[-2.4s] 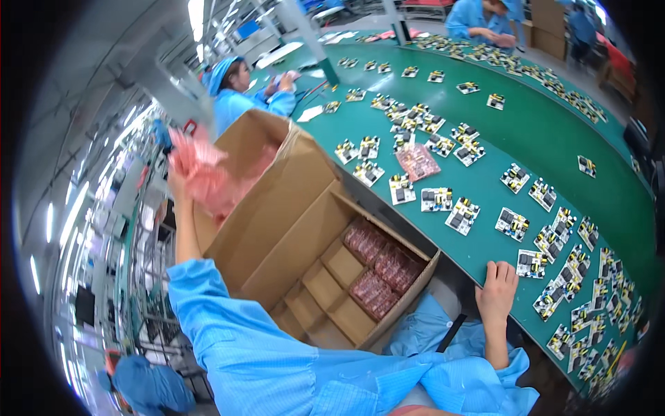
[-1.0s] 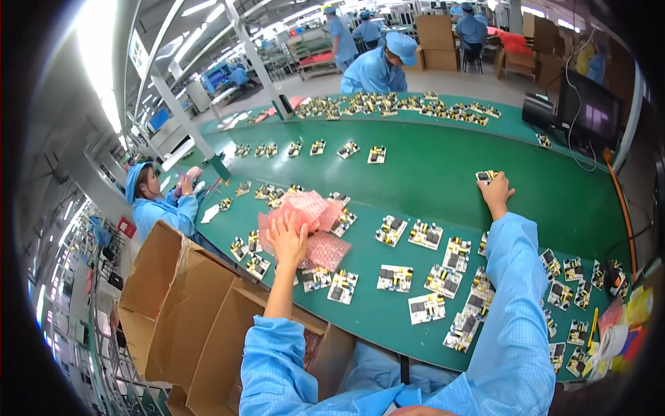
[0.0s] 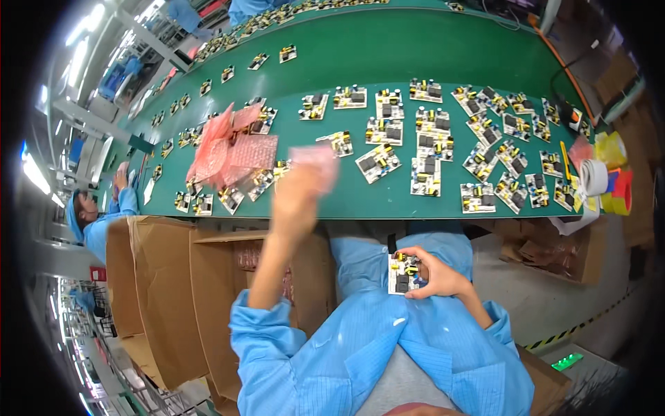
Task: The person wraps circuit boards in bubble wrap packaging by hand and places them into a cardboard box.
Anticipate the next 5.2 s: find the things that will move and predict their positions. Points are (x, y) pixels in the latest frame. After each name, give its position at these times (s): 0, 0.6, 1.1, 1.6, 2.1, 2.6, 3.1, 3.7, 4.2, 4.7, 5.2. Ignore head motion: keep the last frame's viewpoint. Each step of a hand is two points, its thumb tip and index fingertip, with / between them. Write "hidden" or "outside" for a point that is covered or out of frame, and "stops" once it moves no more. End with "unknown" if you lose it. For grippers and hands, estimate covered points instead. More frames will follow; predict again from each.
white circuit board: (405, 274) (381, 208) (373, 204) (385, 204) (384, 212) (374, 197) (376, 206) (374, 205) (375, 185) (368, 189) (361, 211)
pink bubble bag: (314, 168) (326, 202) (331, 202) (332, 212) (332, 210) (335, 209) (338, 205) (349, 197) (357, 182) (365, 189) (358, 211)
left hand: (311, 190)/(321, 175) (343, 228)/(337, 204) (342, 219)/(331, 199) (348, 212)/(347, 204) (348, 209)/(345, 205) (351, 208)/(348, 205) (352, 209)/(348, 204) (357, 208)/(353, 202) (365, 202)/(364, 195) (377, 204)/(377, 199) (347, 211)/(341, 191)
right hand: (408, 299)/(398, 254) (397, 211)/(396, 188) (389, 209)/(392, 189) (401, 213)/(403, 197) (406, 213)/(405, 207) (393, 212)/(398, 197) (393, 220)/(396, 204) (389, 218)/(391, 200) (389, 202)/(391, 185) (385, 201)/(386, 173) (378, 226)/(374, 188)

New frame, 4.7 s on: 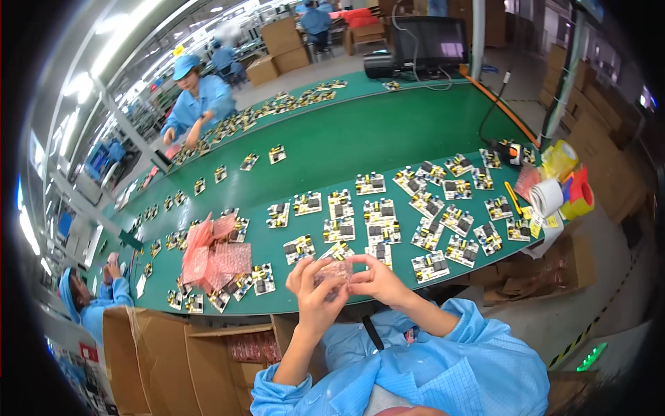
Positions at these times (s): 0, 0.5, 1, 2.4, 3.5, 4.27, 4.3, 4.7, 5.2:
white circuit board: (332, 277) (330, 295) (258, 238) stops
pink bubble bag: (330, 277) (328, 295) (258, 238) stops
white circuit board: (276, 154) (276, 154) (276, 154) (293, 150) (328, 267) (313, 275) (315, 277) (330, 284) (331, 285)
pink bubble bag: (232, 259) (232, 259) (232, 259) (300, 281) (295, 285) (286, 290) (286, 290) (296, 290) (304, 302)
left hand: (342, 287)/(340, 283) (318, 296)/(312, 280) (257, 244)/(253, 244) (318, 292)/(311, 290) (303, 285)/(301, 283) (329, 291)/(288, 267) (332, 292)/(291, 267) (313, 300)/(311, 288) (304, 291)/(299, 278)
right hand: (350, 284)/(349, 260) (347, 305)/(340, 274) (355, 291)/(348, 277) (291, 163)/(310, 146) (360, 266)/(329, 251) (313, 292)/(317, 261) (309, 291)/(316, 262) (339, 300)/(345, 258) (342, 301)/(341, 270)

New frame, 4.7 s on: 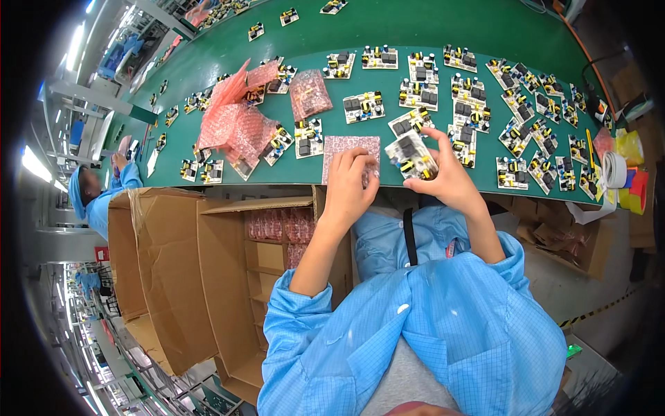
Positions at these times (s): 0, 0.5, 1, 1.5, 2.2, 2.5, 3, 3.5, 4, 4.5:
white circuit board: (412, 157) (408, 160) (412, 156) (413, 149) (407, 160) (407, 156) (395, 153) (384, 143) (380, 150) (362, 134)
pink bubble bag: (351, 159) (358, 176) (355, 159) (356, 158) (363, 156) (368, 149) (372, 145) (374, 140) (377, 151) (359, 135)
left hand: (369, 175)/(371, 160) (359, 162)/(356, 145) (380, 174)/(375, 167) (374, 162)/(370, 160) (379, 163)/(376, 158) (382, 164)/(380, 160) (386, 166)/(384, 160) (392, 166)/(389, 160) (360, 144)/(338, 116) (362, 138)/(344, 112)
right hand: (407, 182)/(423, 131) (408, 184)/(413, 145) (412, 180)/(427, 141) (415, 170)/(431, 142) (422, 170)/(422, 155) (422, 167)/(421, 155) (409, 170)/(416, 147) (403, 164)/(409, 136) (402, 162)/(401, 128) (397, 144)/(398, 108)

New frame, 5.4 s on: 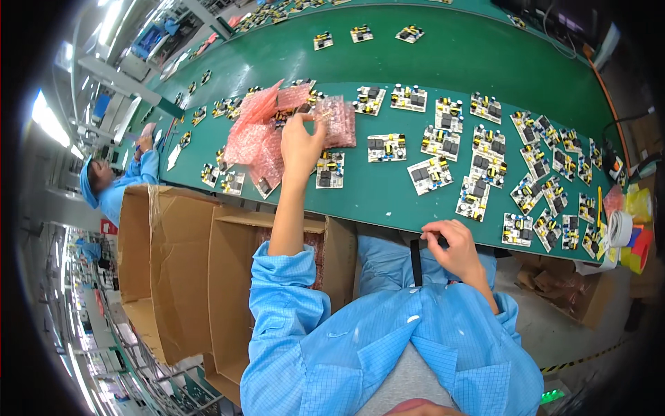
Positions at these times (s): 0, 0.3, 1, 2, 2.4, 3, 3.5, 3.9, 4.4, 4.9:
white circuit board: (409, 34) (409, 34) (409, 34) (428, 44) (448, 101) (434, 290) (422, 287) (438, 291) (453, 296) (447, 230)
pink bubble bag: (270, 158) (279, 155) (383, 194) (383, 196) (378, 192) (388, 206) (386, 203) (384, 197) (388, 201) (387, 205)
left hand: (319, 124)/(306, 116) (275, 146)/(266, 127) (394, 222)/(393, 202) (391, 206)/(392, 193) (397, 210)/(393, 188) (392, 226)/(393, 215) (394, 219)/(396, 210) (392, 209)/(391, 202) (392, 204)/(392, 198) (398, 206)/(395, 202)
right hand: (431, 233)/(428, 228) (431, 231)/(430, 227) (499, 151)/(496, 140) (423, 50)/(446, 32) (448, 118)/(451, 78) (466, 282)/(409, 263) (440, 290)/(396, 272) (440, 289)/(410, 277) (461, 282)/(447, 269) (466, 239)/(473, 209)

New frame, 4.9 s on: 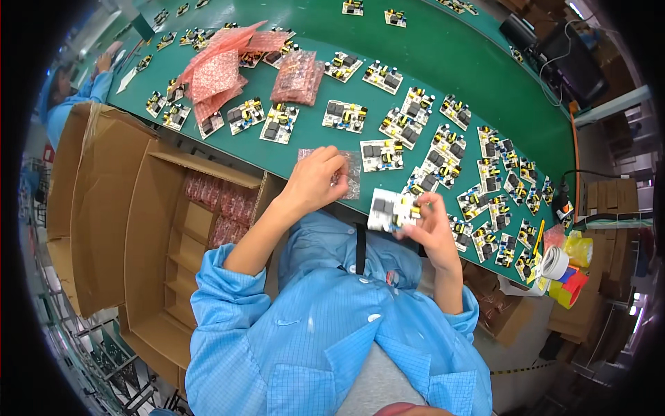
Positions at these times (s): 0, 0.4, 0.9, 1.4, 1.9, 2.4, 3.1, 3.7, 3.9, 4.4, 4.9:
white circuit board: (394, 212) (381, 192) (368, 209) (376, 201) (382, 196) (396, 186) (381, 186) (374, 185) (378, 183) (377, 173) (383, 187)
pink bubble bag: (330, 174) (337, 179) (344, 180) (349, 185) (355, 181) (361, 171) (349, 172) (350, 173) (355, 169) (360, 165) (356, 176)
left hand: (341, 178)/(339, 173) (342, 184)/(342, 178) (348, 191)/(350, 185) (350, 188)/(351, 183) (357, 196)/(361, 191) (358, 194)/(365, 192) (356, 193)/(363, 192) (354, 192)/(363, 189) (351, 187)/(360, 184) (359, 188)/(369, 183) (361, 178)/(372, 162)
right hand: (405, 228)/(418, 201) (386, 203)/(407, 182) (378, 224)/(390, 200) (381, 213)/(396, 187) (386, 211)/(398, 179) (393, 207)/(406, 179) (382, 206)/(389, 181) (375, 206)/(382, 179) (378, 205)/(388, 175) (375, 201)/(392, 169) (395, 214)/(405, 173)

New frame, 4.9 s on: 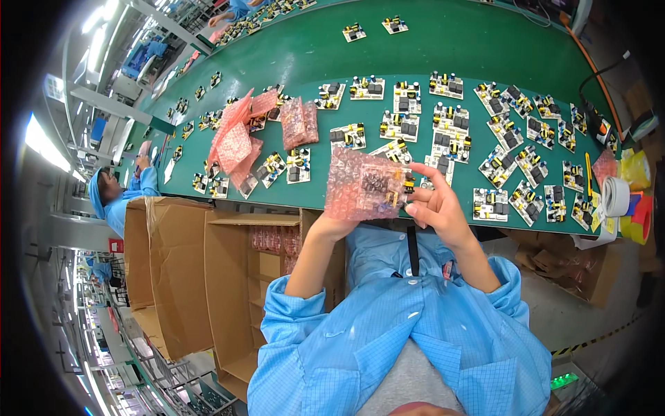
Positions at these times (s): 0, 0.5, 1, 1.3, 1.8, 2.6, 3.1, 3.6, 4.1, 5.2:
white circuit board: (386, 187) (386, 204) (372, 212) (373, 211) (378, 207) (389, 179) (387, 180) (384, 182) (396, 211) (280, 125)
pink bubble bag: (365, 186) (372, 204) (363, 212) (366, 210) (374, 206) (386, 177) (385, 180) (384, 182) (396, 211) (280, 125)
left hand: (368, 186)/(378, 168) (385, 211)/(392, 182) (380, 214)/(390, 190) (375, 211)/(389, 189) (380, 199)/(392, 185) (401, 197)/(399, 168) (385, 186)/(389, 165) (399, 196)/(388, 165) (389, 224)/(409, 183) (332, 142)/(324, 128)
right hand: (409, 208)/(411, 166) (413, 219)/(405, 179) (398, 226)/(390, 178) (400, 225)/(395, 179) (401, 228)/(396, 179) (409, 197)/(421, 187) (421, 187)/(426, 193) (410, 191)/(413, 174) (404, 198)/(401, 183) (482, 233)/(465, 207)

